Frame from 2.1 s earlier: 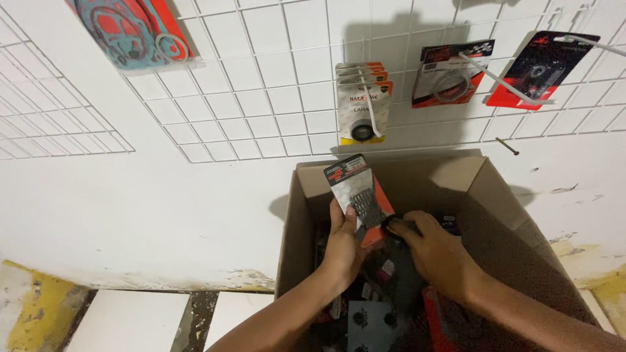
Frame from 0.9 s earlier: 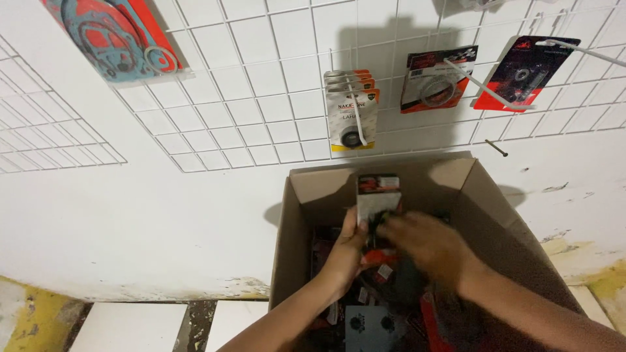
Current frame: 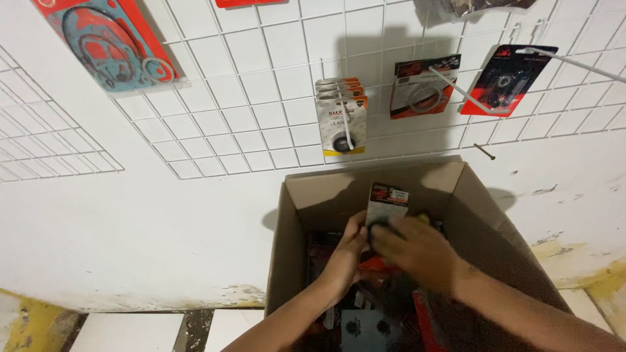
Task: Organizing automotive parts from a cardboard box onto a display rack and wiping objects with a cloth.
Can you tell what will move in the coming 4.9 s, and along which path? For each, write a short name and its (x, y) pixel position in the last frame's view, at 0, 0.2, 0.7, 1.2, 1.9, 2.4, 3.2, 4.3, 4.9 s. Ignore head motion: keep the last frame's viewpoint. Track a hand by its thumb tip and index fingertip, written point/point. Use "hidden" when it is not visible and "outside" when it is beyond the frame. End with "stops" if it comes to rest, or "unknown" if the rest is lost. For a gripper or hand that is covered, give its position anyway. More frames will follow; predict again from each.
carded blister pack of springs: (382, 230) (382, 226) (384, 227) (367, 221) (350, 222) (354, 221) (359, 229) (368, 229) (374, 244)
grey and yellow cloth: (403, 264) (403, 264) (401, 257) (402, 264) (386, 268) (412, 269) (386, 275) (394, 265) (407, 265)
left hand: (364, 227)/(373, 210) (366, 228)/(374, 210) (366, 231)/(374, 216) (371, 236)/(361, 204) (342, 221)/(342, 210) (346, 223)/(347, 211) (330, 214)/(370, 218) (344, 214)/(367, 218) (352, 216)/(382, 231)
right hand: (391, 255)/(375, 240) (393, 252)/(378, 238) (403, 233)/(382, 214) (411, 239)/(388, 217) (392, 255)/(380, 232) (422, 226)/(408, 209) (391, 270)/(364, 247) (394, 258)/(377, 235) (396, 243)/(379, 226)

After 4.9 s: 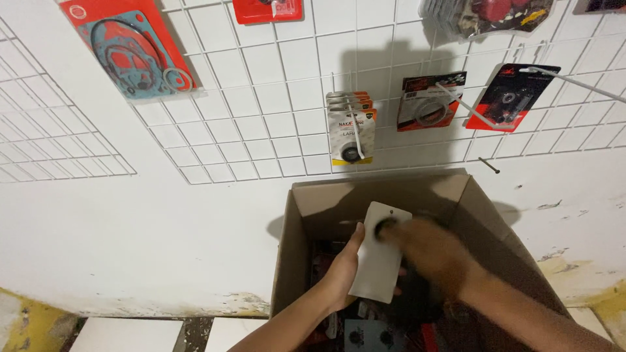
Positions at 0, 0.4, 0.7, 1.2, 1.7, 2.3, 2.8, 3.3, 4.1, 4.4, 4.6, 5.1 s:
carded blister pack of springs: (379, 252) (384, 259) (385, 259) (375, 248) (380, 251) (372, 245) (371, 243) (359, 232) (379, 242) (373, 247) (365, 253) (362, 279)
grey and yellow cloth: (412, 274) (419, 267) (411, 240) (397, 250) (401, 275) (405, 263) (403, 266) (393, 277) (403, 293) (413, 289) (399, 298) (408, 317)
left hand: (359, 224)/(388, 240) (368, 230)/(393, 247) (365, 230)/(394, 249) (356, 226)/(380, 234) (361, 225)/(379, 236) (345, 221)/(366, 228) (342, 220)/(367, 229) (331, 214)/(356, 217) (349, 221)/(370, 225) (341, 216)/(359, 227) (333, 231)/(362, 235) (323, 268)/(354, 259)
right hand: (402, 252)/(385, 235) (405, 250)/(390, 225) (398, 270)/(380, 248) (388, 285)/(369, 269) (391, 270)/(374, 254) (399, 263)/(382, 246) (397, 262)/(384, 255) (394, 302)/(371, 288) (401, 280)/(376, 266) (398, 258)/(375, 240) (391, 288)/(363, 271) (396, 271)/(381, 253)

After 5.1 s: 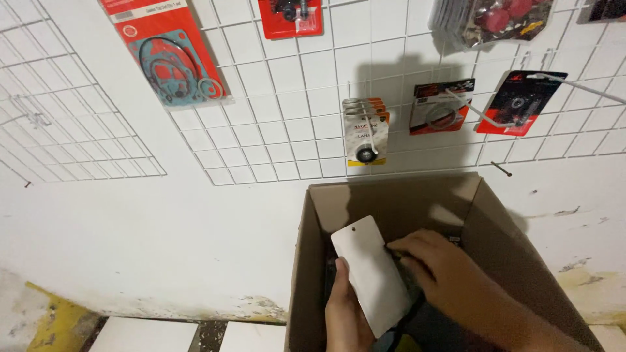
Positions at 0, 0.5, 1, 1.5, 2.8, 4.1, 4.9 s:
carded blister pack of springs: (373, 276) (379, 285) (364, 285) (382, 293) (384, 298) (389, 292) (394, 296)
grey and yellow cloth: (416, 311) (396, 273) (430, 291) (435, 300) (391, 283) (358, 271) (390, 269)
left hand: (336, 264)/(365, 257) (357, 271)/(365, 269) (368, 286)/(360, 272) (378, 291)/(375, 284) (352, 284)/(365, 280) (351, 285)/(375, 272) (340, 283)/(355, 272)
right hand: (405, 268)/(390, 250) (399, 297)/(383, 271) (449, 275)/(436, 258) (460, 286)/(449, 274) (377, 288)/(364, 254) (374, 291)/(360, 264) (406, 304)/(386, 273)

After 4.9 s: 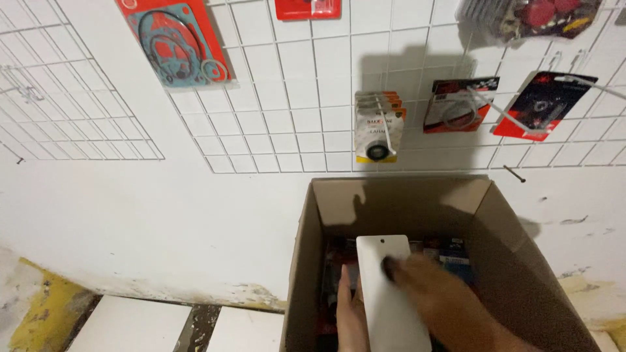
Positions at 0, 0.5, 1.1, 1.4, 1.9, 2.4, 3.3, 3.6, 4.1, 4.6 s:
carded blister pack of springs: (392, 296) (383, 295) (363, 288) (367, 291) (401, 308) (396, 304) (390, 302) (395, 310) (395, 303) (367, 292)
grey and yellow cloth: (391, 269) (389, 330) (414, 331) (390, 335) (443, 299) (407, 308) (410, 326) (419, 292) (427, 313) (398, 341)
left hand: (338, 280)/(354, 269) (346, 274)/(362, 273) (330, 279)/(350, 278) (331, 279)/(352, 277) (361, 278)/(381, 281) (358, 277)/(379, 281) (354, 274)/(367, 283) (357, 275)/(371, 285) (356, 278)/(371, 284) (328, 282)/(352, 276)
right hand: (406, 306)/(387, 274) (395, 339)/(391, 324) (333, 284)/(335, 287) (394, 342)/(393, 339) (428, 278)/(430, 266) (412, 317)/(409, 300) (419, 333)/(412, 326) (424, 307)/(420, 295) (422, 322)/(426, 311) (392, 335)/outside

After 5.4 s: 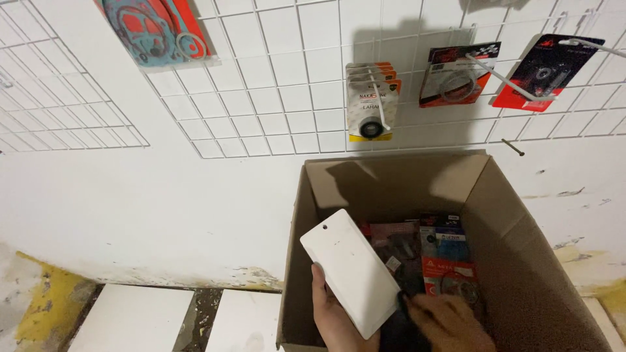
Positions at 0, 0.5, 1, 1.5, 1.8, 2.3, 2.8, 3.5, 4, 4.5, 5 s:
carded blister pack of springs: (353, 273) (351, 273) (366, 272) (372, 275) (374, 278) (385, 277) (385, 281) (398, 269) (400, 280) (396, 282) (370, 257)
grey and yellow cloth: (403, 321) (399, 315) (367, 304) (379, 259) (369, 285) (390, 229) (364, 240) (401, 239) (411, 243) (413, 251) (399, 302)
left hand: (313, 271)/(341, 254) (312, 272)/(338, 257) (327, 267)/(351, 256) (337, 261)/(359, 254) (337, 261)/(356, 254) (347, 255)/(363, 259) (353, 256)/(375, 260) (371, 245)/(383, 248) (368, 255)/(383, 256) (364, 257)/(386, 254) (361, 254)/(351, 242)
right hand: (413, 323)/(408, 316) (412, 319)/(400, 305) (375, 323)/(367, 305) (389, 298)/(375, 265) (379, 307)/(368, 283) (401, 265)/(384, 229) (380, 272)/(361, 239) (409, 277)/(395, 242) (421, 285)/(406, 244) (417, 284)/(407, 257) (403, 317)/(401, 293)

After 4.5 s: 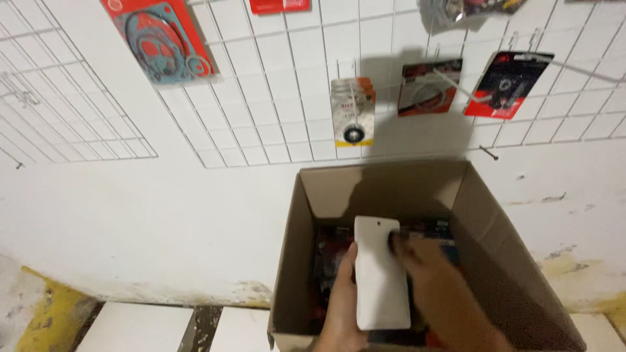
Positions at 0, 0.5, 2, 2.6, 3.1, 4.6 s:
carded blister pack of springs: (381, 273) (362, 257) (368, 241) (396, 259) (396, 257) (382, 252)
grey and yellow cloth: (397, 244) (387, 296) (397, 296) (426, 242) (397, 235) (414, 244)
left hand: (351, 249)/(373, 249) (353, 253)/(344, 244) (366, 257)/(359, 231) (382, 266)/(378, 239) (382, 267)/(372, 239) (376, 259)/(369, 234)
right hand: (401, 275)/(392, 250) (391, 309)/(388, 286) (423, 295)/(405, 272) (429, 263)/(412, 227) (414, 268)/(393, 235) (423, 219)/(404, 216)

